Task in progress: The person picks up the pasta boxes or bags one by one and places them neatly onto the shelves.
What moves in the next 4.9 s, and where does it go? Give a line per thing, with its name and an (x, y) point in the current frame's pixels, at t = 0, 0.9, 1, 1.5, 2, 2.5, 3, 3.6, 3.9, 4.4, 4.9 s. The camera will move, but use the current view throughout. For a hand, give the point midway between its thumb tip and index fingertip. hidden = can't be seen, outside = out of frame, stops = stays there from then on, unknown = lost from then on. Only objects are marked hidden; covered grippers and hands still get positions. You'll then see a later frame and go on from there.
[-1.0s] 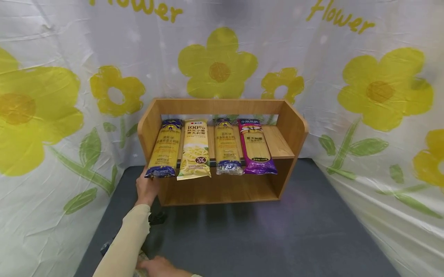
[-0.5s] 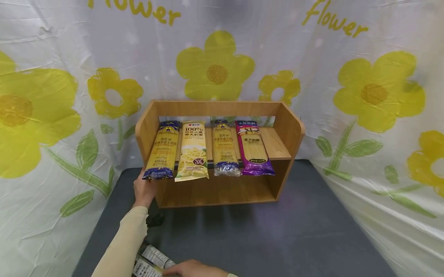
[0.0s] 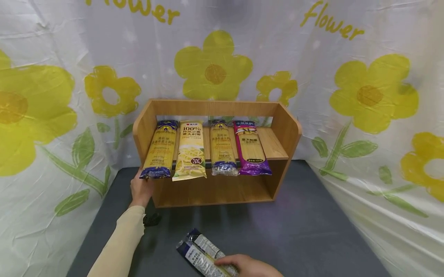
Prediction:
spaghetti bag with navy ends and white label: (216, 266) (293, 254) (300, 249) (319, 206) (286, 152) (275, 147) (271, 144) stops
right hand: (217, 269) (291, 255) (300, 250) (316, 199) (281, 149) (271, 145) (266, 143) stops

